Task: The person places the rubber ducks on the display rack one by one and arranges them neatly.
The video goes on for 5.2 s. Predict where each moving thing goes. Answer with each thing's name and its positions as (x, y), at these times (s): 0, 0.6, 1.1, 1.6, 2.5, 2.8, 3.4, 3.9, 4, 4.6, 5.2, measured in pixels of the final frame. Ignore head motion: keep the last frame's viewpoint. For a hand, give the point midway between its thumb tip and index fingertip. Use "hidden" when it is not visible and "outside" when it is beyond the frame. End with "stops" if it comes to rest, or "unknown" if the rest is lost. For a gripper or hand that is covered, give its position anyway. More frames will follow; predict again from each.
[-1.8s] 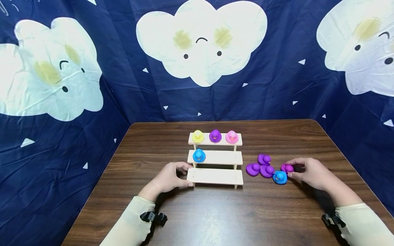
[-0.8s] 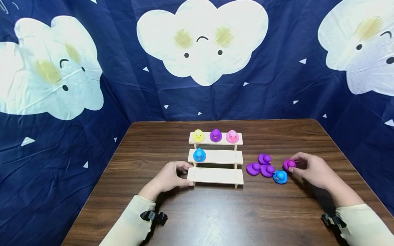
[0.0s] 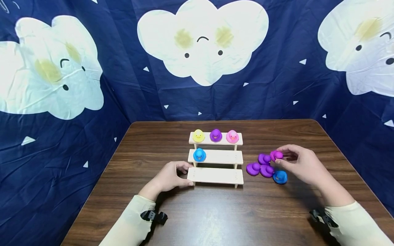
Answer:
magenta rubber duck: (276, 156) (258, 155) (247, 156) (233, 156) (219, 156) stops
right hand: (271, 158) (254, 156) (242, 156) (228, 157) (213, 157) (212, 157) (211, 157) (211, 157) (211, 157) (220, 157) (243, 155)

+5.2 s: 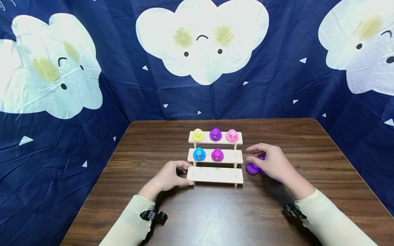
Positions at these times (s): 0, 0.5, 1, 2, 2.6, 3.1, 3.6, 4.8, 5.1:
purple rubber duck: (262, 159) (262, 159) (264, 158) (264, 158) (264, 158) (266, 154) (261, 152) (241, 154) (236, 154)
right hand: (243, 155) (261, 154) (261, 158) (261, 158) (262, 158) (263, 153) (257, 152) (237, 153) (232, 154)

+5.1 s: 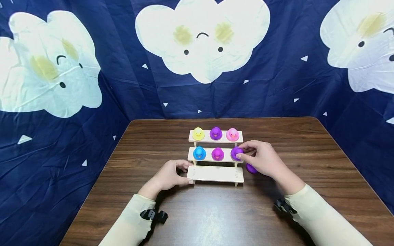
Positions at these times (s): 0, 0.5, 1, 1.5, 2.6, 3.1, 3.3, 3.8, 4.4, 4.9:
right hand: (233, 153) (229, 154) (229, 154) (229, 154) (246, 157) (263, 161) (267, 165) (274, 174) stops

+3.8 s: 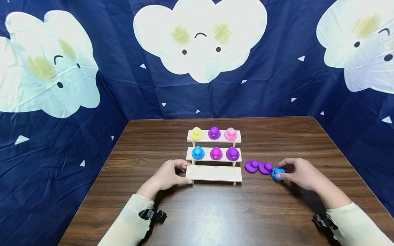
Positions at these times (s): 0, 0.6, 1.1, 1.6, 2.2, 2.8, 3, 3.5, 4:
blue rubber duck: (278, 174) (279, 174) (279, 174) (279, 174) (281, 168) (264, 167) (256, 168) (240, 171) (226, 174)
right hand: (272, 173) (273, 175) (273, 175) (274, 175) (275, 169) (258, 169) (251, 169) (235, 173) (220, 176)

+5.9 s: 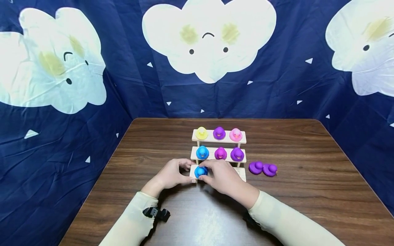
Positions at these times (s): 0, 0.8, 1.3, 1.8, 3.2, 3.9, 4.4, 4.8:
right hand: (193, 174) (195, 174) (205, 175) (226, 178) (267, 168) (268, 171) stops

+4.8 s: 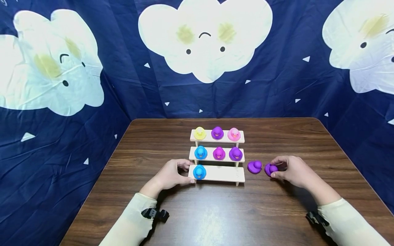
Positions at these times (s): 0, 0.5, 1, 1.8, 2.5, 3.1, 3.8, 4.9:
purple rubber duck: (271, 170) (271, 168) (267, 169) (253, 171) (238, 176) (226, 175) (217, 173) (216, 173)
right hand: (266, 171) (266, 169) (263, 169) (248, 173) (231, 177) (219, 177) (210, 176) (209, 176)

